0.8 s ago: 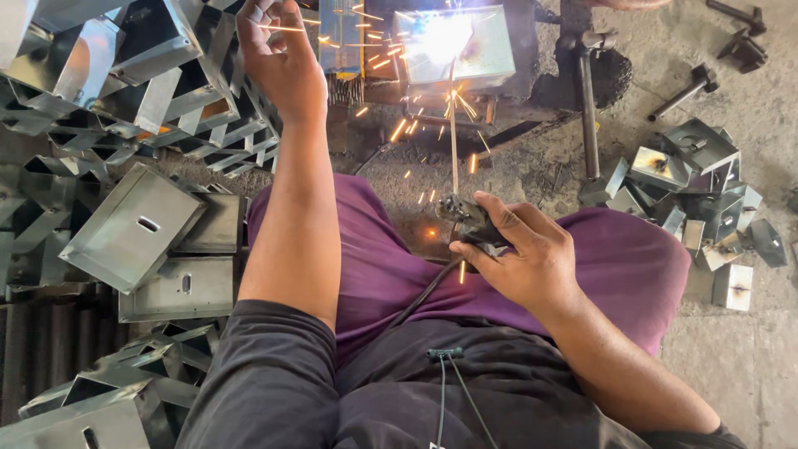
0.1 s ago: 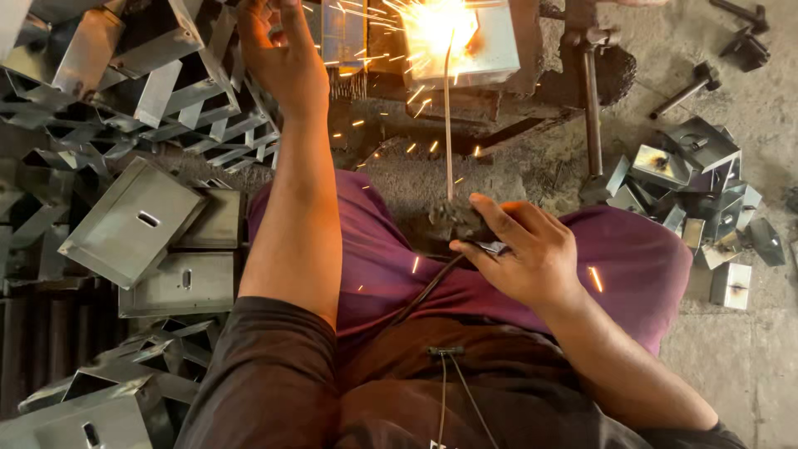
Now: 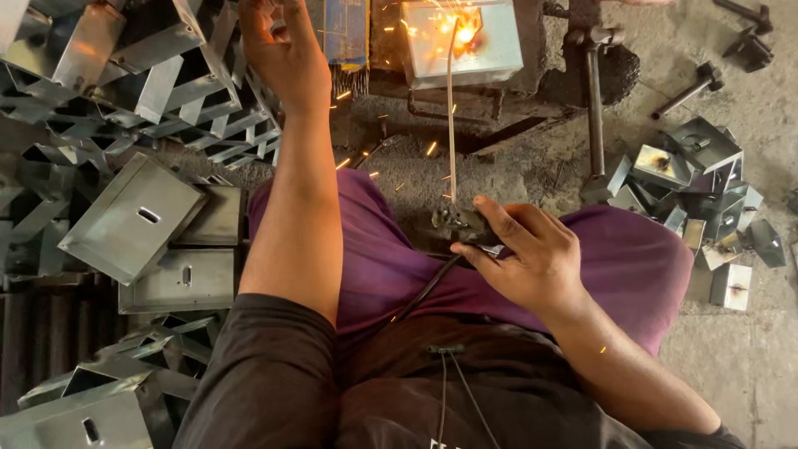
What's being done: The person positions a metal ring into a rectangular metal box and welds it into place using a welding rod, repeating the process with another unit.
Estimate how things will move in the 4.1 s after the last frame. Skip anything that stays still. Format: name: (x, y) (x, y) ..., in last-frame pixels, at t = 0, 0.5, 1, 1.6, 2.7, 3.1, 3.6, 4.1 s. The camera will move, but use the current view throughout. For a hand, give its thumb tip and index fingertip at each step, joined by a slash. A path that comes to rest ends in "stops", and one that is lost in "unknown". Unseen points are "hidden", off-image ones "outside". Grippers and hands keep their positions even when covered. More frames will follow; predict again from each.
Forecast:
welding electrode holder with rod: (473, 226) (477, 217) (721, 233) (623, 303) hidden hidden hidden (646, 307)
rectangular metal box with weld spot: (461, 41) (461, 41) (470, 45) (767, 91) hidden hidden hidden hidden
slotted rectangular metal box: (133, 218) (133, 218) (133, 218) hidden hidden (41, 282) (134, 221) (474, 75)
left hand: outside outside (399, 78)/outside (509, 101)/(566, 16) (91, 162)/(40, 164) (97, 269)/(52, 271) (116, 213)/(104, 221) (430, 128)/(428, 124)
right hand: (458, 249)/(477, 197) (466, 239)/(485, 188) (758, 237)/(732, 219) (626, 292)/(609, 304) (620, 137)/(621, 141) (495, 137)/(498, 140) (505, 137)/(505, 140) (506, 131)/(505, 129)

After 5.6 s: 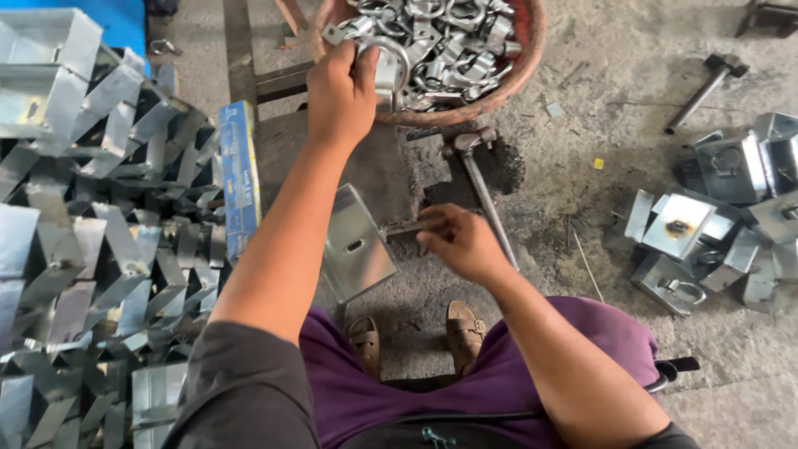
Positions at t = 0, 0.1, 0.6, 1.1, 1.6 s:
metal ring with bracket: (384, 70) (378, 102) (321, 211) (332, 210) (339, 208)
metal-handled hammer: (484, 193) (484, 193) (471, 170) (466, 180) hidden
left hand: (374, 50)/(360, 68) (360, 89)/(355, 102) (308, 191)/(302, 193) (324, 190)/(316, 188) (329, 185)/(321, 187)
right hand: (421, 238)/(425, 214) (428, 228)/(433, 209) (479, 195)/(493, 176) (471, 219)/(485, 198) (485, 275)/(501, 230)

